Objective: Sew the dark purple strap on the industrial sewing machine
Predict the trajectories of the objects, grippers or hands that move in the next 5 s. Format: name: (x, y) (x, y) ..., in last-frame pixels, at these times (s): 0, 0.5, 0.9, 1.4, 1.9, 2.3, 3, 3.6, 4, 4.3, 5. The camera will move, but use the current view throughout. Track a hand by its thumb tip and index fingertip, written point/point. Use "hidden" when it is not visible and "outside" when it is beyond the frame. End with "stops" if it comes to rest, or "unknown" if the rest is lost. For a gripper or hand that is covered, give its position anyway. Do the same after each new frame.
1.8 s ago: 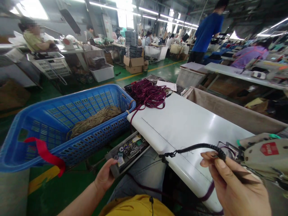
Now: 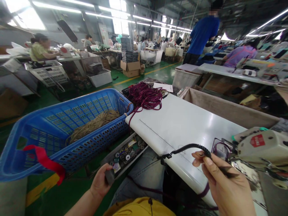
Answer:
grey drawer of bobbins and parts: (125, 157) (119, 161) (124, 159) (134, 149) (139, 140) hidden hidden hidden hidden hidden hidden
black coiled lanyard cord: (192, 145) (189, 146) (188, 146) (190, 148) (199, 150) (226, 168) outside outside hidden hidden outside
short black strap with buckle: (162, 159) (162, 161) (162, 162) (164, 162) (169, 162) (193, 176) (212, 205) outside outside outside outside
thread snips with pink handle: (227, 172) (224, 172) (221, 172) (225, 175) (238, 182) outside outside outside hidden hidden hidden
left hand: (114, 167)/(116, 162) (106, 174)/(107, 168) (116, 168)/(117, 162) (131, 147)/(135, 145) (134, 133)/(143, 130) (150, 148)/(150, 144) (231, 210)/(222, 206) outside outside outside outside
right hand: (203, 157)/(200, 153) (200, 157)/(197, 155) (199, 158)/(195, 156) (200, 159)/(196, 156) (215, 164)/(204, 159) (258, 189)/(239, 182) outside outside unknown

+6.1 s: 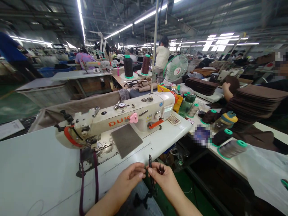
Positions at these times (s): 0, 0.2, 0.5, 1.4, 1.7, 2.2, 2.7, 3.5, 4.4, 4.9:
black coiled lanyard cord: (152, 176) (147, 176) (147, 184) (145, 178) (151, 164) (156, 161) (157, 160) (167, 155) (178, 162) (178, 165)
short black strap with buckle: (142, 200) (141, 196) (141, 198) (140, 196) (136, 182) (132, 179) (130, 176) (121, 162) (123, 169) (127, 175)
thread snips with pink handle: (161, 171) (157, 175) (153, 179) (156, 170) (172, 156) (180, 154) (179, 153) (190, 154) (205, 160) (206, 161)
left hand: (144, 174)/(145, 167) (143, 169)/(144, 165) (143, 171)/(143, 168) (143, 176)/(146, 169) (144, 185)/(145, 179) (139, 177)/(138, 174) (136, 171)/(136, 174) (106, 164)/(115, 156) (115, 168)/(112, 178) (116, 186)/(127, 167)
right hand: (147, 168)/(146, 169) (142, 174)/(143, 173) (140, 180)/(142, 180) (142, 170)/(141, 170) (158, 150)/(157, 151) (168, 146)/(166, 148) (169, 147)/(169, 147) (180, 147)/(182, 148) (197, 149)/(197, 154) (195, 149)/(196, 154)

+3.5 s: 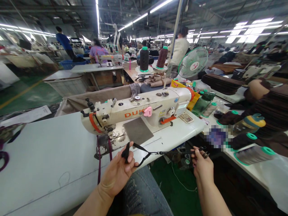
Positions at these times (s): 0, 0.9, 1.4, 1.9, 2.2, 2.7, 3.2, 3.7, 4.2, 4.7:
black coiled lanyard cord: (179, 151) (190, 160) (189, 163) (189, 164) (191, 162) (188, 159) (185, 154) (170, 157) (153, 168) (156, 167)
short black strap with buckle: (135, 151) (136, 158) (140, 164) (140, 164) (138, 168) (142, 171) (141, 172) (137, 169) (140, 166) (134, 158)
thread snips with pink handle: (203, 154) (219, 162) (220, 163) (219, 163) (219, 162) (212, 157) (208, 153) (189, 155) (177, 160) (161, 166)
left hand: (122, 151)/(130, 145) (129, 156)/(126, 164) (132, 172)/(140, 157) (137, 168)/(137, 157) (137, 175)/(140, 164) (142, 177)/(142, 175) (143, 177)/(144, 176) (144, 171)/(145, 170) (143, 177)/(145, 163) (130, 162)/(128, 153)
right hand: (193, 146)/(194, 147) (211, 150)/(210, 155) (209, 150)/(209, 155) unknown

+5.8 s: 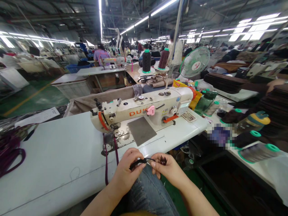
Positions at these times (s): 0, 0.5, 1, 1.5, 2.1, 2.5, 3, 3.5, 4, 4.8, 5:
black coiled lanyard cord: (155, 164) (153, 166) (153, 175) (152, 167) (152, 163) (150, 166) (146, 170) (145, 170) (151, 177) (151, 173) hidden
short black strap with buckle: (138, 162) (137, 160) (138, 160) (138, 163) (140, 164) (143, 159) (137, 161) (139, 156) (140, 159) (141, 162) (143, 165)
thread snips with pink handle: (162, 161) (157, 166) (157, 164) (156, 169) (156, 167) hidden hidden hidden hidden (152, 160) (152, 162)
left hand: (143, 163)/(144, 160) (141, 158)/(141, 162) (143, 159)/(143, 164) (146, 162)/(143, 165) (145, 162)/(147, 164) (144, 160)/(145, 167) (141, 157)/(141, 163) (141, 156)/(141, 162) (142, 160)/(143, 161) (136, 163)/(142, 163) (136, 166)/(143, 165)
right hand: (149, 162)/(150, 164) (146, 166)/(144, 162) (147, 162)/(144, 164) (148, 166)/(144, 164) (149, 162)/(145, 155) (147, 162)/(144, 155) (146, 165)/(142, 154) (142, 160)/(139, 163) (143, 159)/(142, 162) (144, 156)/(144, 170) (144, 160)/(144, 172)

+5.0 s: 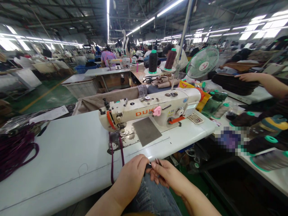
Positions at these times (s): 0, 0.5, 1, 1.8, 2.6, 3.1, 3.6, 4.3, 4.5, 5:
black coiled lanyard cord: hidden hidden hidden hidden (153, 164) (152, 162) (153, 162) (151, 165) (152, 162) (154, 176)
short black strap with buckle: (148, 166) (148, 168) (146, 171) (149, 170) (144, 168) (144, 168) (148, 161) (142, 170) (144, 172) (134, 167)
left hand: (142, 166)/(148, 165) (141, 169)/(149, 168) (141, 173)/(149, 170) (146, 171)/(149, 175) (147, 166)/(149, 167) (148, 166)/(152, 163) (148, 169)/(155, 167) (145, 161)/(146, 162) (144, 158)/(145, 161) (138, 150)/(139, 155)
right hand: (150, 161)/(149, 173) (149, 164)/(154, 177) (149, 166)/(148, 174) (150, 170)/(151, 177) (152, 164)/(148, 161) (153, 162)/(149, 158) (151, 158)/(150, 163) (149, 161)/(151, 167) (151, 157)/(150, 162) (150, 166)/(148, 167)

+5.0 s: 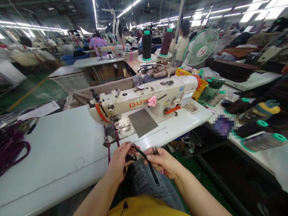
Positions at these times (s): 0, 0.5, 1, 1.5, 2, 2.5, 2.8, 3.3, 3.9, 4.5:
black coiled lanyard cord: (150, 165) (153, 160) (154, 158) (156, 156) (154, 152) (152, 155) (155, 164) (174, 116) (169, 113) (168, 113)
short black strap with buckle: (130, 158) (126, 155) (126, 154) (127, 156) (125, 157) (136, 162) (135, 164) (131, 157) (131, 159) (156, 142)
thread snips with pink handle: (156, 153) (160, 153) (160, 151) (161, 151) (166, 155) (158, 156) (157, 153) (179, 119) (174, 115) (171, 117)
left hand: (133, 142)/(135, 146) (130, 142)/(132, 145) (131, 142)/(131, 144) (133, 142)/(132, 143) (130, 142)/(130, 142) (141, 148)/(141, 151) (141, 149)/(140, 152) (134, 144)/(136, 151) (135, 146)/(136, 153) (157, 133)/(161, 128)
right hand: (146, 156)/(145, 157) (150, 151)/(148, 149) (152, 148)/(149, 146) (153, 146)/(151, 145) (157, 155)/(154, 156) (147, 159)/(144, 150) (146, 152)/(147, 158) (174, 115)/(172, 118) (171, 112)/(171, 114) (171, 115)/(170, 115)

